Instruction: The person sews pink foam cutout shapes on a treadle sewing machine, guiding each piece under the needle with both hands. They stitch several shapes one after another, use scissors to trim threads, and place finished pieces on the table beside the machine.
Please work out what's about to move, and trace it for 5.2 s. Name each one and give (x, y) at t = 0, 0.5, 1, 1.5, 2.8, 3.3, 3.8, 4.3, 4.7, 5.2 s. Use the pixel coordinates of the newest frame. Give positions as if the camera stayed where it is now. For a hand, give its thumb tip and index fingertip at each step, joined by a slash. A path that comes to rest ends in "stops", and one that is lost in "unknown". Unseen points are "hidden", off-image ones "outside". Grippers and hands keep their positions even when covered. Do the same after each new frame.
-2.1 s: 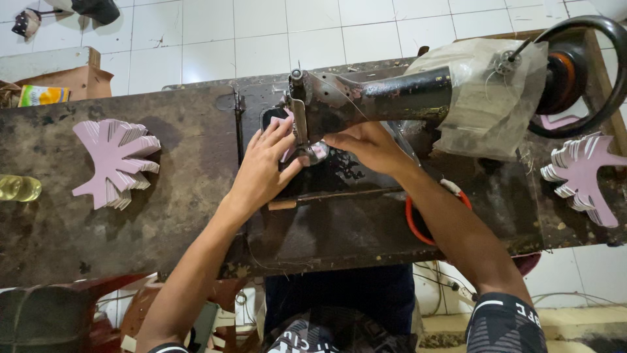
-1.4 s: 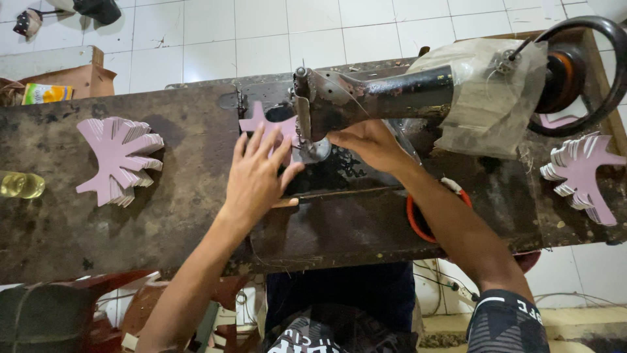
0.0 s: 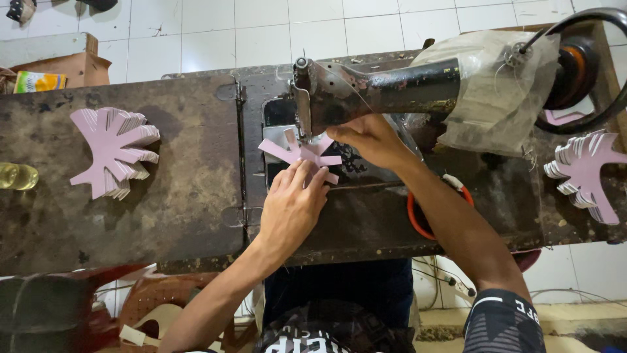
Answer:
pink foam cutout: (304, 158) (298, 145) (292, 134) (296, 129) (293, 169) (300, 167) (302, 159) (293, 140) (294, 140) (297, 136)
left hand: (326, 191)/(323, 167) (318, 179)/(310, 166) (280, 150)/(290, 125) (302, 154)/(299, 125) (322, 193)/(304, 170) (318, 194)/(320, 173) (331, 187)/(324, 165) (314, 184)/(304, 166) (283, 168)/(285, 149) (307, 154)/(296, 130)
right hand: (331, 133)/(359, 144) (332, 133)/(336, 144) (331, 132)/(327, 133) (331, 132)/(336, 145) (335, 132)/(331, 126) (334, 132)/(330, 128) (333, 133)/(332, 141) (331, 132)/(333, 141) (330, 131)/(350, 146) (330, 131)/(332, 141)

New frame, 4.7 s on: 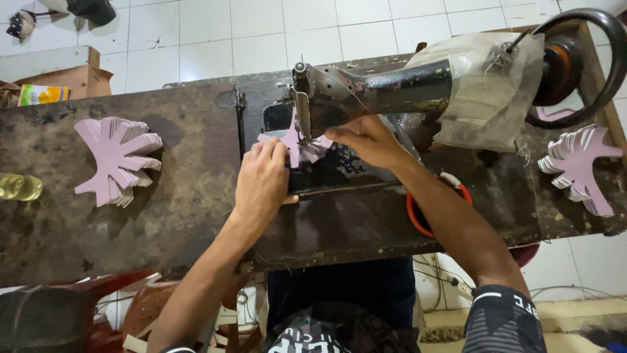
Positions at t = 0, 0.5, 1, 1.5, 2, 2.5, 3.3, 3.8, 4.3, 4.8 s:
pink foam cutout: (294, 143) (297, 140) (294, 133) (284, 165) (311, 164) (311, 157) (296, 144) (299, 143) (298, 141) (274, 149)
left hand: (284, 171)/(285, 152) (307, 156)/(296, 133) (303, 153)/(296, 133) (322, 196)/(295, 164) (308, 189)/(314, 169) (304, 184)/(309, 163) (282, 139)/(282, 133) (309, 158)/(313, 120) (310, 150)/(314, 122) (309, 177)/(286, 145)
right hand: (329, 133)/(348, 148) (328, 133)/(331, 143) (329, 134)/(329, 139) (331, 133)/(339, 147) (331, 133)/(341, 145) (331, 134)/(346, 149) (331, 133)/(327, 137) (330, 133)/(346, 150) (330, 133)/(350, 151) (327, 132)/(344, 146)

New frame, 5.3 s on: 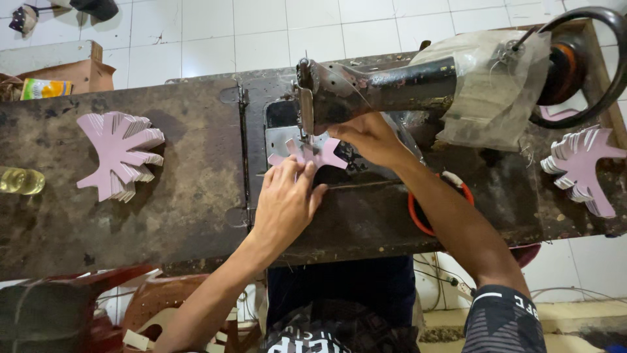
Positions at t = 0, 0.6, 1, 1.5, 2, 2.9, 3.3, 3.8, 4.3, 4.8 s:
pink foam cutout: (307, 159) (307, 153) (301, 145) (299, 138) (300, 137) (275, 120) (288, 166) (294, 165) (279, 144) (279, 125)
left hand: (324, 189)/(311, 164) (314, 183)/(309, 160) (299, 178)/(300, 154) (293, 143)/(289, 125) (306, 157)/(304, 132) (299, 159)/(289, 131) (332, 196)/(300, 162) (319, 185)/(308, 160) (291, 170)/(296, 150) (305, 155)/(297, 132)
right hand: (334, 131)/(338, 144) (333, 132)/(348, 147) (333, 131)/(354, 149) (332, 131)/(329, 140) (329, 130)/(335, 144) (333, 133)/(339, 145) (331, 132)/(344, 145) (330, 130)/(329, 137) (330, 132)/(349, 148) (330, 132)/(352, 146)

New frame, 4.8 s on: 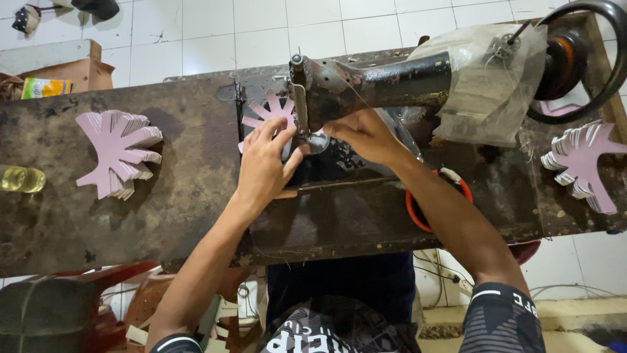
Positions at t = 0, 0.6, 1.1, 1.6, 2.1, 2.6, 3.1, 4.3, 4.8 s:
pink foam cutout: (276, 122) (277, 107) (274, 105) (274, 105) (274, 105) (274, 105) (274, 105) (276, 74) (235, 43)
pink foam cutout: (112, 149) (112, 149) (112, 149) (89, 146) (312, 189) (315, 181) (314, 178) (314, 169) (314, 169)
orange-handled scissors: (427, 180) (427, 180) (427, 180) (427, 180) (427, 180) (427, 180) (427, 180) (367, 159) (384, 161)
left hand: (302, 152)/(293, 129) (300, 148)/(294, 126) (219, 153)/(196, 128) (74, 154)/(53, 155) (305, 191)/(299, 166) (307, 183)/(301, 155) (305, 179)/(300, 152) (275, 43)/(264, 41) (178, 24)/(176, 16)
right hand: (326, 128)/(348, 143) (590, 45)/(601, 14) (437, 148)/(442, 135) (277, 236)/(268, 204) (338, 176)/(340, 141) (321, 109)/(327, 53) (342, 140)/(344, 116) (359, 174)/(368, 141) (378, 175)/(396, 160)

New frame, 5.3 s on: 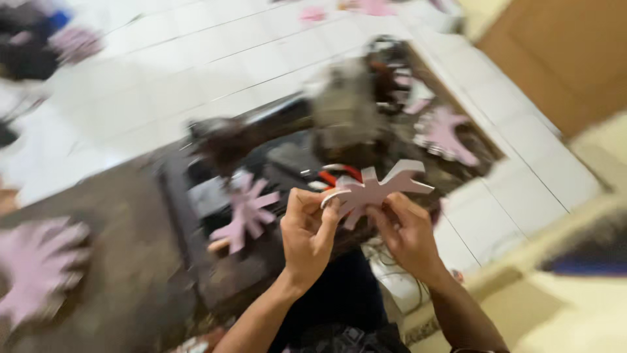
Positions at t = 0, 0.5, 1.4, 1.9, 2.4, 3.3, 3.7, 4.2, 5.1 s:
pink foam cutout: (370, 191) (453, 125) (448, 135) stops
pink foam cutout: (245, 211) (245, 211) (245, 211) (249, 205) (243, 205) (226, 203) (218, 185) (226, 183) (197, 203)
left hand: (338, 202)/(329, 200) (442, 142)/(446, 122) (396, 212)/(394, 200) (261, 216)/(250, 200) (256, 214)/(244, 194) (251, 209)/(235, 200) (222, 216)/(211, 198) (224, 194)/(215, 174) (232, 213)/(203, 190)
right hand: (371, 210)/(371, 194) (467, 133)/(472, 121) (440, 160)/(450, 142) (309, 204)/(305, 182) (255, 166)/(248, 166) (257, 169)/(254, 172) (255, 170)/(250, 173) stops

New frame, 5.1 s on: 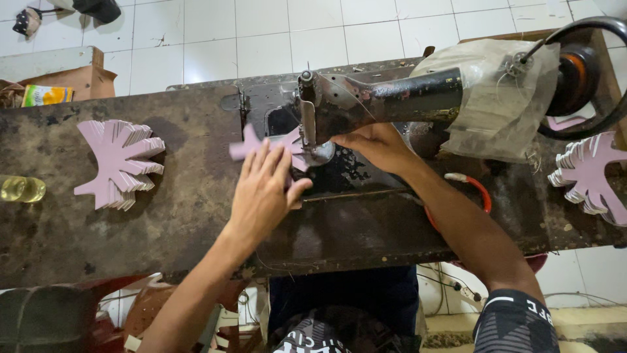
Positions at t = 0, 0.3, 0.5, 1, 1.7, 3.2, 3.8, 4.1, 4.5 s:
pink foam cutout: (271, 154) (306, 179) (313, 178) (313, 170) (306, 160) (275, 136) (305, 176) (309, 173) (309, 165)
left hand: (309, 185)/(287, 150) (335, 211)/(312, 179) (335, 204)/(319, 175) (332, 204)/(331, 177) (330, 190)/(318, 178) (307, 173)/(289, 142) (343, 211)/(325, 187) (326, 207)/(330, 181) (335, 199)/(331, 177)
right hand: (340, 141)/(335, 142) (342, 141)/(336, 141) (339, 141)/(335, 144) (337, 142)/(337, 146) (337, 141)/(336, 148) (337, 141)/(339, 149) (338, 142)/(334, 142) (334, 141)/(340, 152) (334, 141)/(351, 155)

